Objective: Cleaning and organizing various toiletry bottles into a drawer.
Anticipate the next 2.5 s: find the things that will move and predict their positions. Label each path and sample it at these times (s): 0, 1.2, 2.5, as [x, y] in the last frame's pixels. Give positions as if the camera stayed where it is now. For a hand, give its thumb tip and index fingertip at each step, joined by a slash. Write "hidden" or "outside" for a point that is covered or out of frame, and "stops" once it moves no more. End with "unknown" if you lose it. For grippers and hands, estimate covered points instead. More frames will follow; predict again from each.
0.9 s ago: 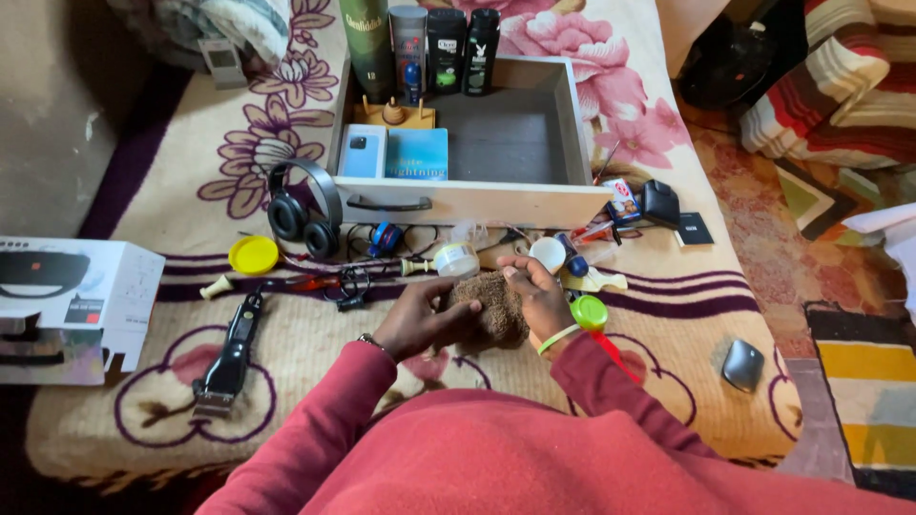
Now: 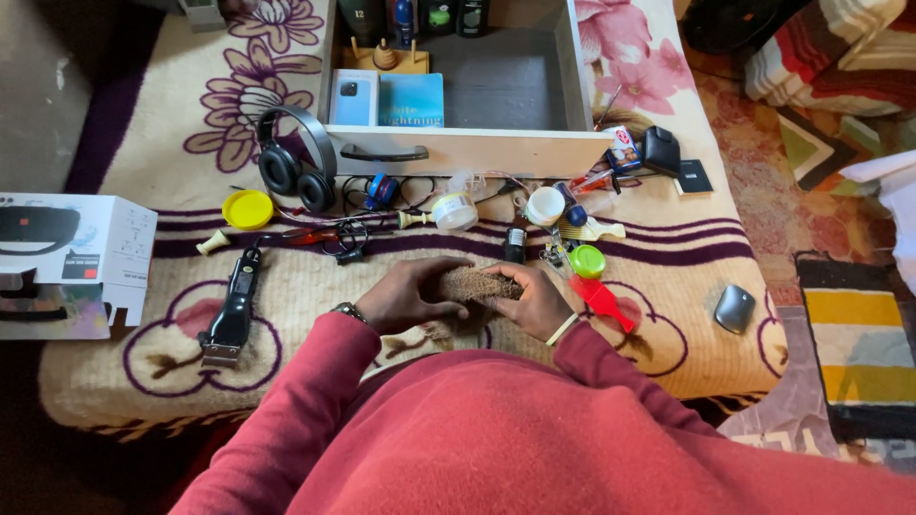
brown cleaning cloth: [474, 289] [550, 321] [562, 304]
left hand: [464, 311]/[469, 260] [505, 252]/[486, 251] [587, 216]/[567, 173]
right hand: [489, 301]/[484, 273] [581, 272]/[564, 276] [601, 271]/[599, 275]

